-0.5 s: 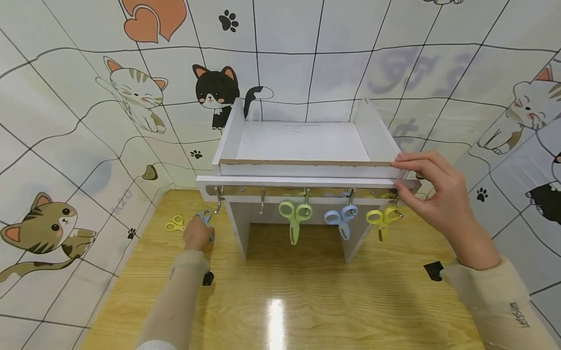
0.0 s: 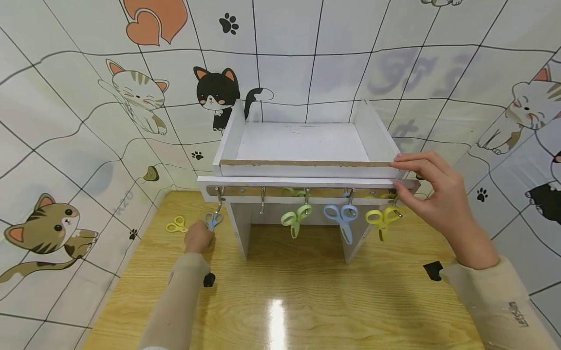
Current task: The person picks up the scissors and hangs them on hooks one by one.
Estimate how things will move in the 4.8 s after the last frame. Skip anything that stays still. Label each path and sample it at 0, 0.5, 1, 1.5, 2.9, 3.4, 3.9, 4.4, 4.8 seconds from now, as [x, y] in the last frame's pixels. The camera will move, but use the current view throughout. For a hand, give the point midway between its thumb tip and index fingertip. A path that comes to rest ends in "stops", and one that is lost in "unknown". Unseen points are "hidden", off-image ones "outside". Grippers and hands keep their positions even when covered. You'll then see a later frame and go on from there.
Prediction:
blue scissors: [212, 223] [208, 216] [196, 192] [185, 171] [259, 215] [255, 215] [253, 218] [259, 218] [259, 218]
left hand: [211, 238] [210, 221] [201, 200] [190, 185] [259, 234] [257, 233] [258, 235] [257, 233] [244, 234]

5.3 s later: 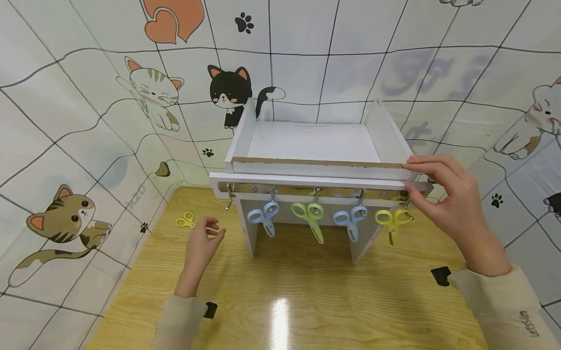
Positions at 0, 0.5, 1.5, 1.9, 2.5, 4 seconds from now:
yellow scissors: [188, 222] [188, 222] [193, 219] [196, 218] [187, 186] [230, 215]
left hand: [225, 227] [202, 222] [194, 230] [197, 227] [190, 197] [227, 237]

